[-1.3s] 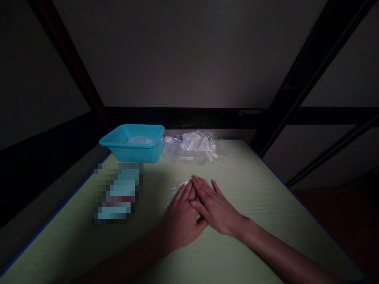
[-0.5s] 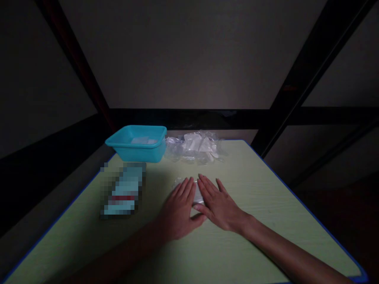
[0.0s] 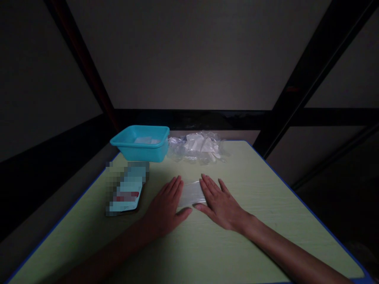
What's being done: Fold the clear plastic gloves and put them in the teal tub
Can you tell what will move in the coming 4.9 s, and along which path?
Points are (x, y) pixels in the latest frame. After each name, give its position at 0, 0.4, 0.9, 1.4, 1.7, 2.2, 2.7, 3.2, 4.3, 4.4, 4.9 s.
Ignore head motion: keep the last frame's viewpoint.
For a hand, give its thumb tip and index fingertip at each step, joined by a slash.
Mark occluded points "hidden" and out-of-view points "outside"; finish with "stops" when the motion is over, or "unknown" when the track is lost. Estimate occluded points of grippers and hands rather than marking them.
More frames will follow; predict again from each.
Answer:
clear plastic glove: (191, 195) (193, 194) (196, 193) (198, 191) (197, 190) (197, 187) (201, 192) (193, 193) (198, 194) (198, 194) (197, 200)
left hand: (188, 208)/(184, 184) (188, 208)/(184, 184) (184, 209)/(187, 181) (188, 213)/(197, 185) (192, 210)/(200, 196) (193, 203)/(196, 203) (191, 201)/(194, 208) (195, 190)/(195, 196) (189, 190)/(190, 192) (189, 189)/(190, 191) (187, 185)/(189, 181)
right hand: (193, 207)/(199, 181) (197, 206)/(203, 180) (212, 205)/(207, 183) (213, 198)/(213, 202) (214, 197)/(210, 200) (214, 197)/(212, 201) (219, 193)/(209, 193) (216, 173)/(208, 188) (201, 194)/(205, 192) (202, 192)/(205, 193) (207, 190)/(201, 190)

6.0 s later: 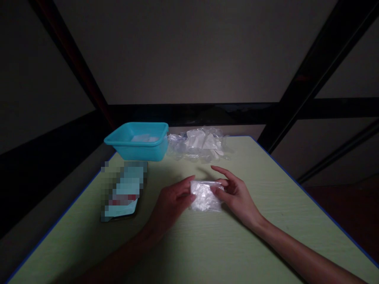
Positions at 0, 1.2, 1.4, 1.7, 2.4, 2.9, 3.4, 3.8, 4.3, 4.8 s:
clear plastic glove: (206, 196) (204, 194) (203, 194) (205, 193) (205, 192) (205, 190) (203, 190) (200, 185) (192, 172) (188, 160)
left hand: (196, 196)/(197, 178) (193, 196)/(193, 180) (193, 197)/(194, 181) (194, 198)/(199, 191) (193, 200)/(195, 181) (193, 199)/(196, 182) (191, 202)/(193, 179) (186, 198)/(190, 172) (179, 189)/(179, 164) (171, 176)/(172, 155)
right hand: (209, 188)/(209, 168) (211, 192)/(217, 181) (208, 195)/(214, 191) (208, 195)/(206, 189) (209, 199)/(203, 180) (208, 198)/(202, 179) (206, 202)/(199, 178) (201, 196)/(194, 174) (193, 176)/(189, 160) (189, 163)/(188, 152)

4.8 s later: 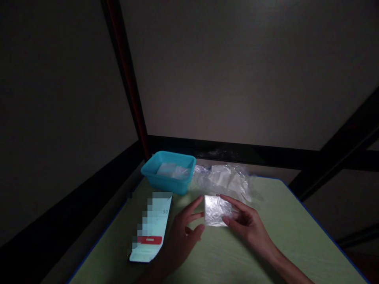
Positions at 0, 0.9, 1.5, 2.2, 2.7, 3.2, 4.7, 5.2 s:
clear plastic glove: (218, 211) (202, 166) (180, 164) (180, 177) (181, 178) (179, 177) (175, 172) (175, 172)
left hand: (198, 225)/(200, 199) (179, 205)/(188, 187) (180, 211)/(188, 192) (178, 212)/(189, 192) (178, 211)/(189, 190) (178, 211)/(189, 191) (184, 206)/(192, 187) (205, 248)/(221, 229)
right hand: (221, 218)/(217, 198) (206, 170)/(202, 157) (184, 164)/(173, 146) (182, 179)/(166, 166) (182, 175)/(172, 167) (175, 169)/(171, 166) (244, 212)/(236, 205) (238, 197)/(237, 186)

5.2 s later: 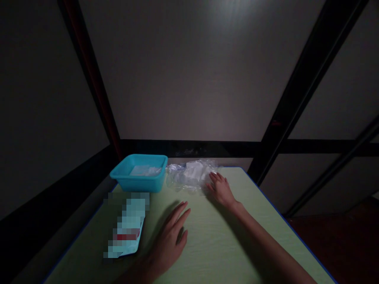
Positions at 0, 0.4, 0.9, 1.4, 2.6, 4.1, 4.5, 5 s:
clear plastic glove: (201, 175) (199, 190) (197, 195) (209, 257) (201, 254) (198, 271) (200, 273) (200, 269)
white tissue paper: (200, 171) (202, 194) (202, 201) (202, 175) (205, 180) stops
left hand: (180, 229)/(192, 210) (184, 215)/(183, 200) (184, 214)/(182, 205) (191, 261)/(198, 245) (192, 236)/(191, 213) (186, 231)/(190, 229) (191, 236)/(187, 233) (183, 238)/(179, 231)
right hand: (207, 184)/(207, 176) (196, 239)/(188, 224) (196, 240)/(188, 225) (203, 188)/(201, 175) (214, 215)/(210, 205) (202, 244)/(197, 215) (201, 249)/(196, 212) (203, 247)/(197, 211)

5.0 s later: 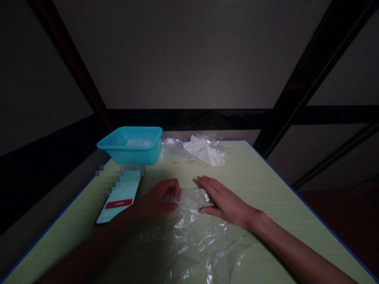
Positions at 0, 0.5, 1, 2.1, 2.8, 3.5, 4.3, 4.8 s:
clear plastic glove: (197, 234) (198, 228) (200, 227) (198, 220) (188, 208) (197, 210) stops
left hand: (178, 206)/(173, 199) (165, 185)/(174, 180) (194, 225)/(199, 198) (190, 221)/(199, 198) outside/(228, 259) (189, 215)/(194, 192) (174, 207)/(183, 209) (178, 219)/(189, 214)
right hand: (199, 215)/(195, 181) (210, 192)/(207, 170) (209, 212)/(199, 187) (215, 189)/(206, 177) (204, 213)/(194, 189) (212, 206)/(202, 183) (234, 233)/(234, 234) (231, 225)/(229, 229)

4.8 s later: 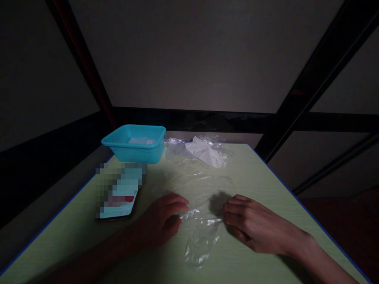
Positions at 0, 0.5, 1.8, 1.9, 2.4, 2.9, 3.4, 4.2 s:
clear plastic glove: (198, 209) (200, 204) (202, 228) (201, 222) (204, 219) (202, 214) (201, 207) (198, 215)
left hand: (178, 218)/(189, 213) (180, 221)/(192, 204) (172, 193)/(165, 204) (165, 186)/(161, 199) (194, 220)/(200, 193) (181, 209)/(190, 183) (191, 180)/(194, 173) (188, 180)/(195, 183)
right hand: (230, 226)/(229, 230) (234, 209)/(233, 219) (222, 186)/(221, 183) (223, 183)/(223, 180) (207, 213)/(200, 189) (232, 180)/(226, 172) (218, 189)/(218, 180) (220, 191)/(217, 194)

